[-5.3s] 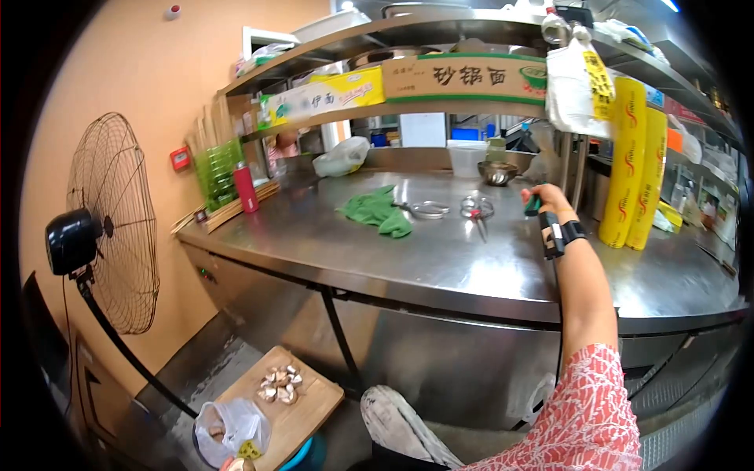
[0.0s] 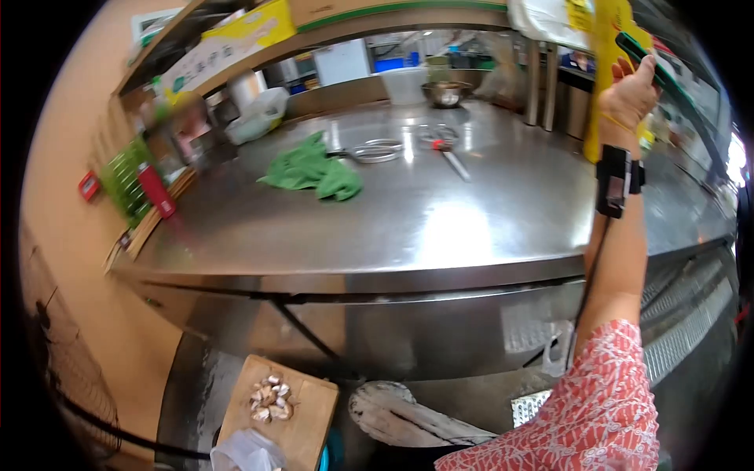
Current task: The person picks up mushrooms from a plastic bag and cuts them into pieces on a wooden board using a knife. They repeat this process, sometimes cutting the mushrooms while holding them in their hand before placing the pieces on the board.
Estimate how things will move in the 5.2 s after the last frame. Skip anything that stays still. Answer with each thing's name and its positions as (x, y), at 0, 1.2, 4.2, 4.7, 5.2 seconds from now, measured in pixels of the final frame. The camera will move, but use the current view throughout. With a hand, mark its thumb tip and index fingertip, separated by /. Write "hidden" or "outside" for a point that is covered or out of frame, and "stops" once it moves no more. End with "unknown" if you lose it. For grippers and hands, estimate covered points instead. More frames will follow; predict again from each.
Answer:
green-handled knife: (660, 75) (492, 106) hidden hidden hidden
right hand: (649, 58)/(641, 58) (493, 113)/(498, 119) unknown

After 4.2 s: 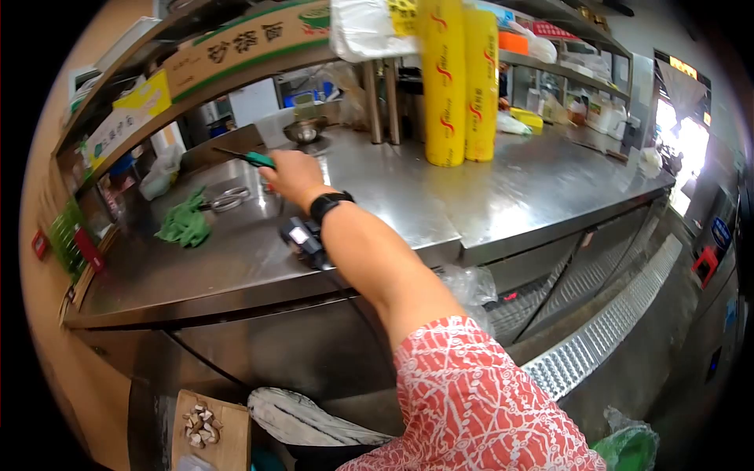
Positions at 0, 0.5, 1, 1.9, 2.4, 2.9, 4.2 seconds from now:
green-handled knife: hidden hidden hidden (234, 453) (234, 459) (226, 451) outside
brown shiitake mushroom: hidden hidden hidden (224, 466) (220, 466) (220, 464) outside

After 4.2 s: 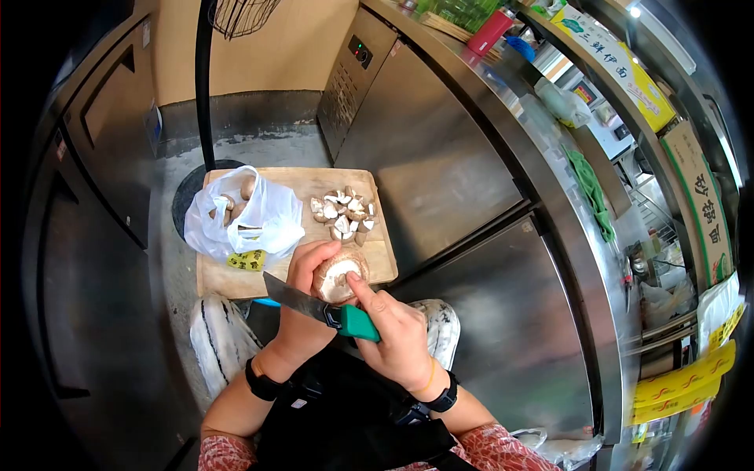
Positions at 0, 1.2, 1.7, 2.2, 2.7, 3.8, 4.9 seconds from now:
green-handled knife: (332, 316) (323, 343) (337, 325) (494, 302) (451, 320) (465, 273) (380, 279)
brown shiitake mushroom: (339, 278) (339, 277) (339, 273) (379, 333) (376, 301) (372, 314) (322, 264)
left hand: (365, 296)/(334, 246) (357, 291)/(329, 246) (350, 284)/(331, 243) (386, 368)/(384, 278) (382, 338)/(383, 249) (379, 361)/(371, 269) (323, 279)/(321, 250)
right hand: (359, 320)/(353, 273) (357, 340)/(351, 290) (359, 343)/(356, 293) (432, 328)/(432, 299) (401, 356)/(399, 315) (433, 313)/(431, 275) (374, 298)/(376, 289)

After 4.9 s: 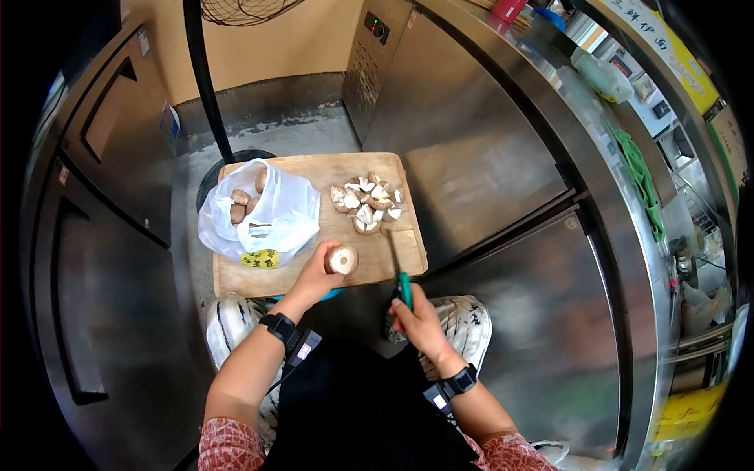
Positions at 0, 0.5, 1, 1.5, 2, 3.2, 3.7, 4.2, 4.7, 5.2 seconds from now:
green-handled knife: (402, 279) (364, 272) (357, 269) (356, 269) (354, 265) (370, 286) (350, 288) (348, 288) (351, 289) (393, 234)
left hand: (342, 277)/(340, 245) (340, 263)/(328, 233) (340, 262)/(330, 238) (342, 261)/(331, 241) (342, 260)/(332, 243) (329, 258)/(323, 249) (326, 262)/(319, 260) (326, 264)/(320, 261) (317, 259)/(310, 254) (345, 271)/(336, 255)
right hand: (395, 301)/(398, 290) (368, 290)/(377, 286) (362, 287)/(373, 283) (361, 287)/(372, 283) (358, 284)/(370, 280) (373, 306)/(385, 304) (353, 308)/(366, 305) (351, 307)/(364, 304) (357, 307)/(367, 306) (389, 258)/(396, 259)

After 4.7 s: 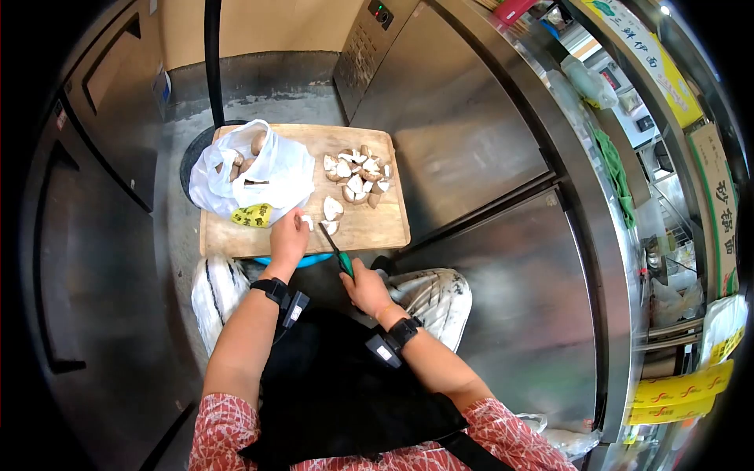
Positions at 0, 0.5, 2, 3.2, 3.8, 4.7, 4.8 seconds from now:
green-handled knife: (339, 254) (385, 201) (364, 221) (354, 231) (386, 204) (388, 190) (386, 190)
brown shiitake mushroom: (325, 219) (332, 215) (336, 207) (333, 210) (343, 206) (348, 146) (349, 146)
left hand: (307, 223)/(301, 218) (336, 235)/(328, 219) (336, 221)/(333, 207) (331, 219)/(327, 208) (349, 215)/(342, 195) (343, 139)/(342, 137) (344, 139)/(342, 143)
right hand: (344, 272)/(354, 272) (380, 223)/(386, 225) (369, 237)/(376, 235) (360, 248)/(366, 246) (389, 220)/(391, 218) (389, 204)/(395, 205) (388, 204)/(394, 204)

